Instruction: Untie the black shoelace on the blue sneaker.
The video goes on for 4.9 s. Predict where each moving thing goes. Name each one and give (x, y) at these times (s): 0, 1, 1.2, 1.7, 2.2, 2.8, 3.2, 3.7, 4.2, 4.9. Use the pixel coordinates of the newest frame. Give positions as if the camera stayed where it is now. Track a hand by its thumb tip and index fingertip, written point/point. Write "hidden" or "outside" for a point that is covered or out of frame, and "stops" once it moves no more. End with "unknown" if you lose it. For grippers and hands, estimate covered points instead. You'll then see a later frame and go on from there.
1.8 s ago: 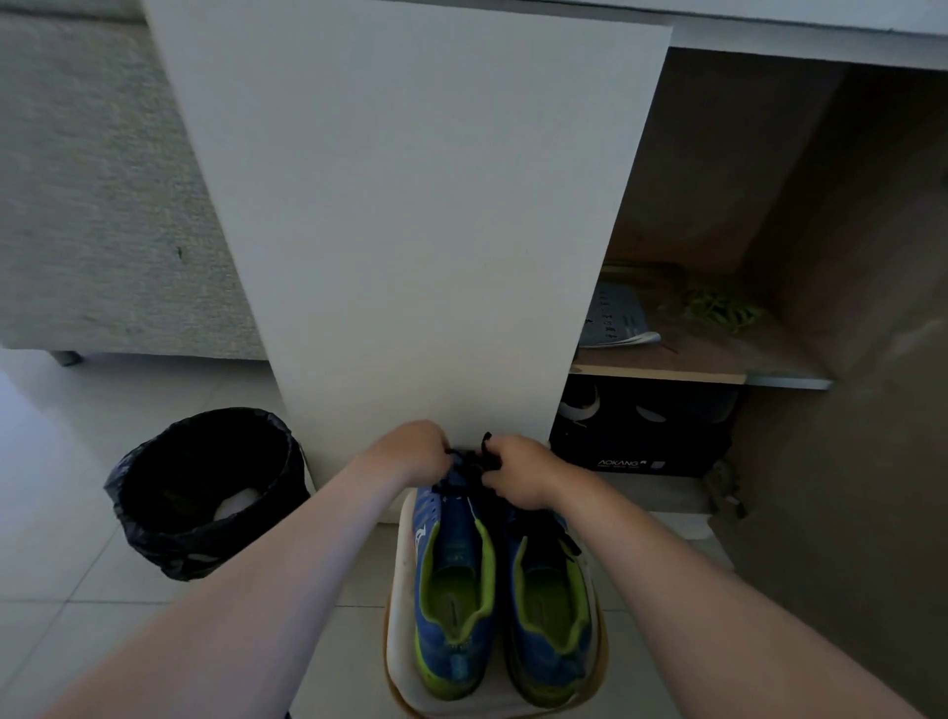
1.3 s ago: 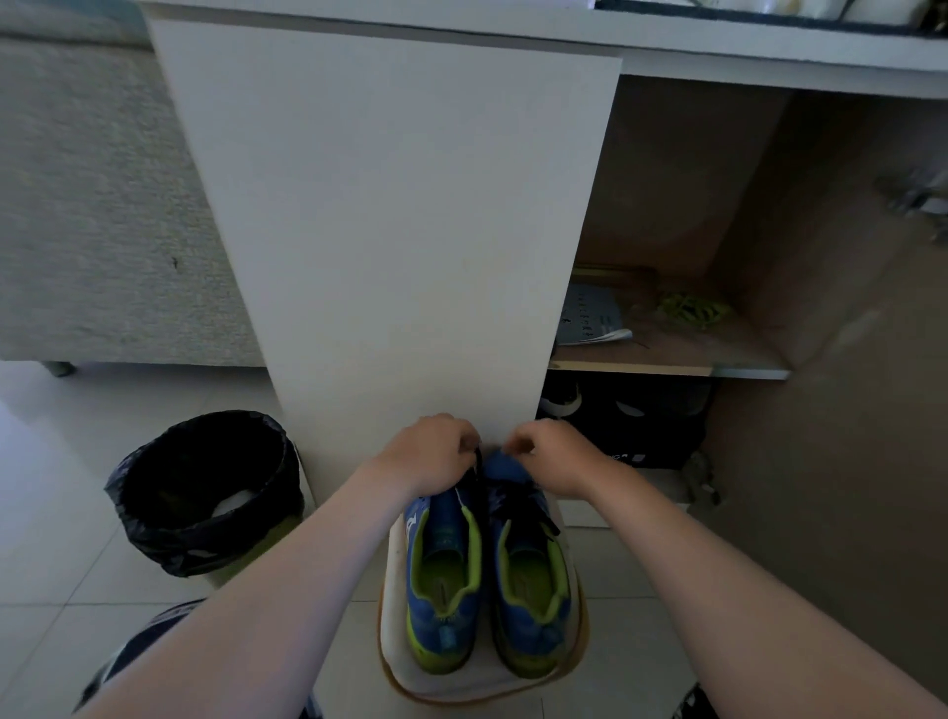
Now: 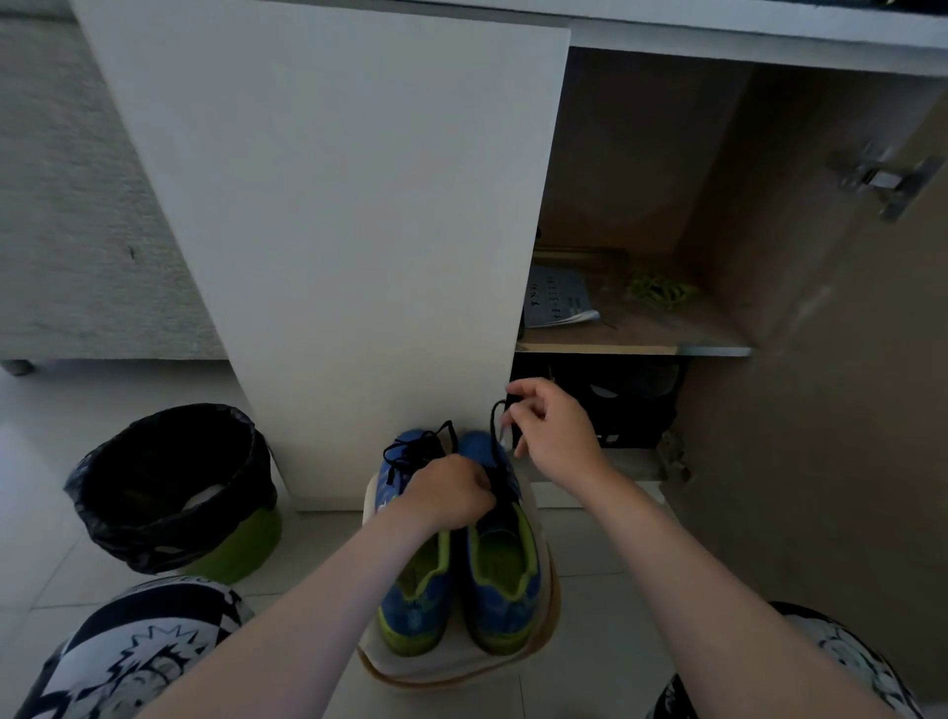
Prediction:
black shoelace: (499, 463) (491, 483) (496, 500) (499, 492) (502, 498) (491, 478) (490, 482) (492, 459) (486, 468) (475, 480)
left hand: (487, 496)/(483, 505) (465, 468)/(478, 445) (481, 507)/(479, 511) (478, 483)/(490, 479) (495, 498)/(503, 494) (485, 477)/(486, 472) (470, 450)/(475, 458) (474, 447)/(482, 450) (498, 428)/(495, 455) (417, 440)/(420, 429)
right hand: (517, 402)/(506, 391) (539, 470)/(536, 440) (503, 522)/(512, 497) (507, 514)/(507, 479) (515, 503)/(511, 486) (495, 480)/(503, 482) (497, 503)/(515, 502) (482, 465)/(492, 460) (486, 476)/(498, 473) (483, 497)/(474, 479)

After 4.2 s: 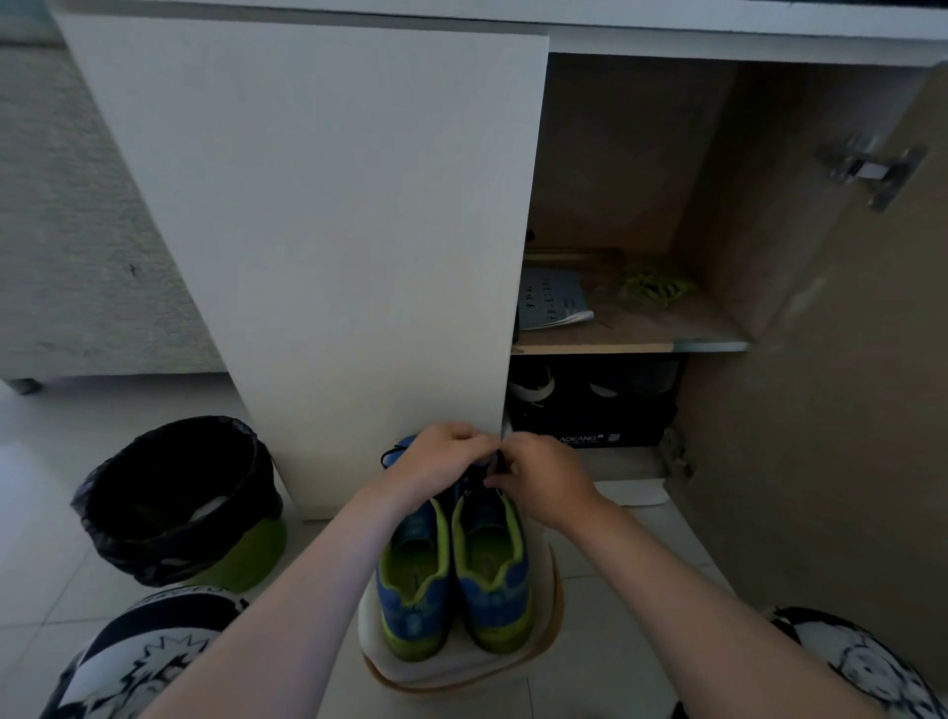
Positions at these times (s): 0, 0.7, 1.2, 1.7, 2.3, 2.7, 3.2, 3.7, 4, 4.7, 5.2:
black shoelace: (484, 471) (474, 483) (482, 480) (485, 484) (491, 484) (493, 488) (500, 474) (494, 479) (492, 487) (501, 493) (502, 486)
left hand: (495, 431)/(492, 458) (416, 445)/(419, 435) (451, 491)/(472, 454) (470, 503)/(471, 506) (495, 509)/(468, 509) (481, 520)/(489, 493) (483, 517)/(489, 496) (494, 491)/(476, 508) (498, 499)/(480, 510) (495, 500)/(507, 492) (493, 484)/(493, 485)
right hand: (485, 479)/(497, 476) (483, 501)/(474, 483) (502, 458)/(498, 459) (501, 499)/(464, 474) (508, 456)/(499, 460) (503, 499)/(477, 480) (518, 414)/(522, 420) (499, 486)/(475, 470) (491, 480)/(485, 486) (528, 495)/(519, 501) (511, 491)/(516, 495)

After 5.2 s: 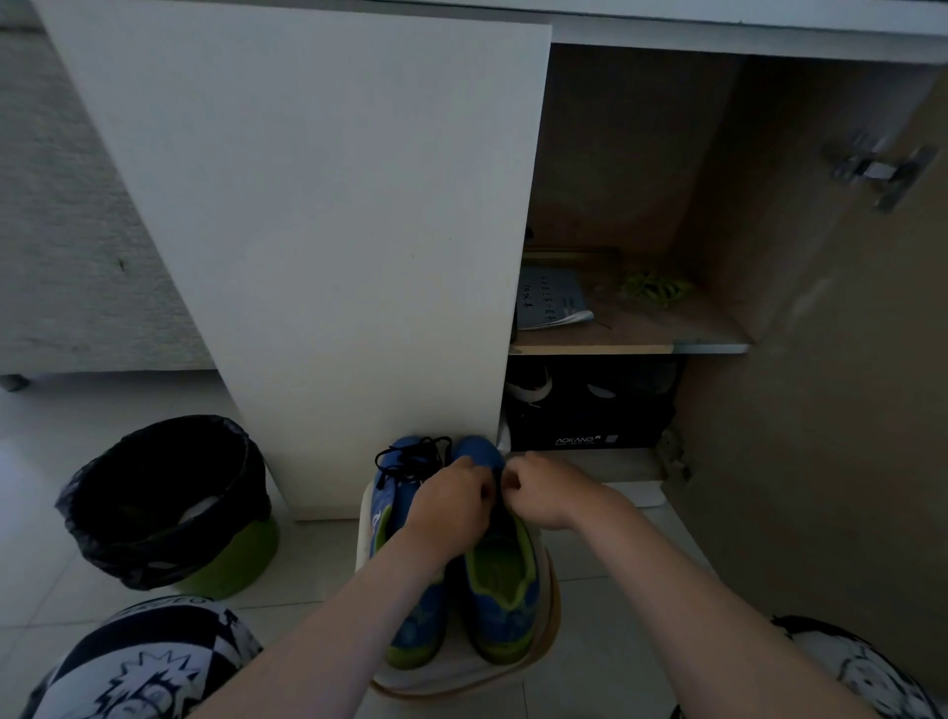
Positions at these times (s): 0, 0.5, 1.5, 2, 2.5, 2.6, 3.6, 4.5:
black shoelace: (498, 489) (486, 484) (481, 463) (479, 473) (477, 484) stops
left hand: (489, 487)/(488, 488) (472, 479)/(474, 483) (474, 460)/(491, 450) (445, 453)/(459, 443) (463, 442)/(465, 444) (441, 436)/(441, 431) (451, 445)/(457, 443) (480, 498)/(471, 484)
right hand: (507, 495)/(512, 498) (488, 484)/(494, 486) (483, 455)/(487, 451) (490, 479)/(506, 493) (492, 505)/(489, 500) (506, 506)/(497, 494) (498, 495)/(491, 486) (487, 484)/(484, 488)

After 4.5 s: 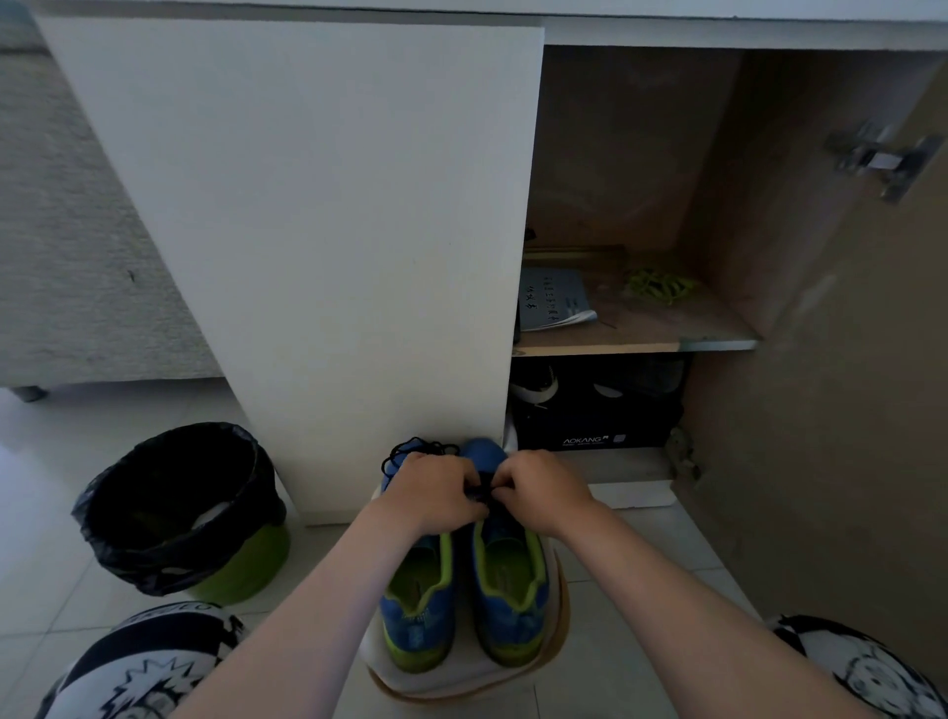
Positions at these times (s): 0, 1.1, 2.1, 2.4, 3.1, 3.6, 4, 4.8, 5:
left hand: (486, 501)/(476, 487) (477, 460)/(470, 451) (474, 492)/(477, 502) (472, 488)/(461, 507) (460, 487)/(454, 494) (472, 486)/(489, 461) (494, 505)/(482, 477) (486, 526)/(470, 482) (485, 521)/(475, 486)
right hand: (493, 487)/(490, 491) (503, 472)/(492, 474) (482, 478)/(479, 489) (500, 475)/(488, 471) (517, 480)/(514, 475) (527, 458)/(522, 460) (521, 478)/(503, 494) (507, 429)/(516, 455) (502, 457)/(501, 443)

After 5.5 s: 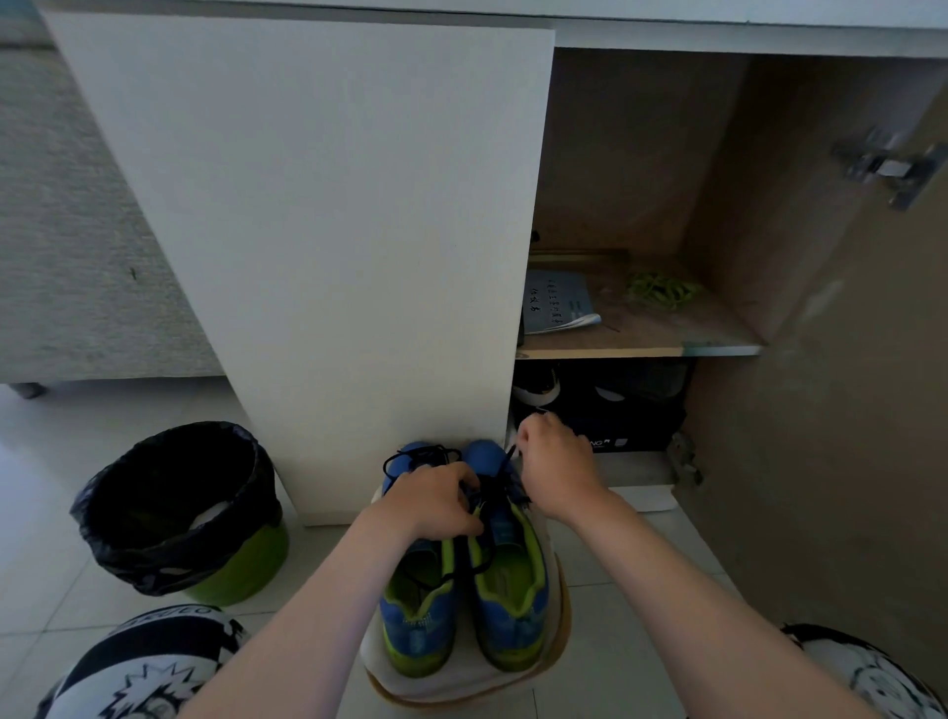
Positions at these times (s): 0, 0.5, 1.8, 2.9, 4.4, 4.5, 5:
left hand: (484, 526)/(480, 484) (483, 522)/(471, 484) (495, 494)/(505, 493) (488, 480)/(489, 479) (492, 443)/(516, 420) (500, 448)/(509, 447) (418, 416)/(428, 418)
right hand: (529, 443)/(522, 443) (500, 448)/(495, 457) (531, 497)/(526, 508) (517, 515)/(502, 485) (499, 473)/(505, 482) (500, 470)/(504, 479) (510, 502)/(500, 485)

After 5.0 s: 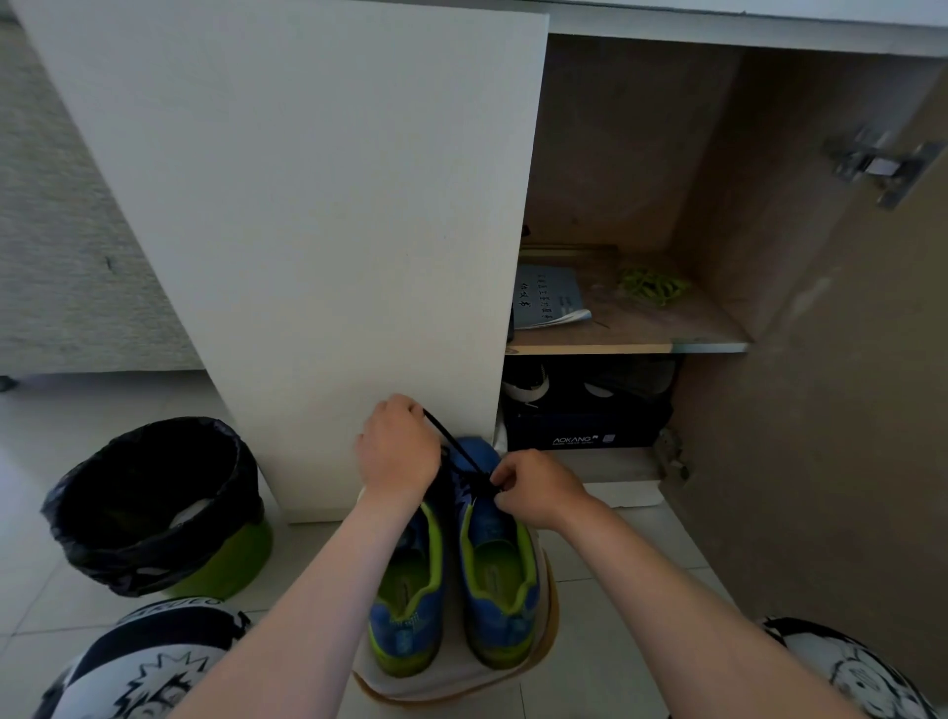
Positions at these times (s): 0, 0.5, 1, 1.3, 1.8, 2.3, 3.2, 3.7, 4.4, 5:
black shoelace: (474, 473) (487, 476) (478, 483) (483, 484) (473, 483) (477, 483) (480, 477) (487, 491) (496, 470) (495, 467)
left hand: (406, 412)/(416, 414) (483, 470)/(490, 468) (415, 413)/(413, 411) (456, 461)/(459, 452) (459, 507)/(452, 511) (466, 505)/(472, 484) (466, 500)/(476, 476) (485, 486)/(479, 492) (486, 435)/(487, 451) (479, 461)/(472, 472)
right hand: (499, 499)/(489, 482) (491, 482)/(491, 489) (505, 495)/(489, 481) (492, 497)/(477, 474) (478, 485)/(484, 489) (481, 475)/(492, 480) (498, 455)/(498, 459) (481, 480)/(479, 482) (492, 457)/(476, 444) (512, 409)/(507, 398)

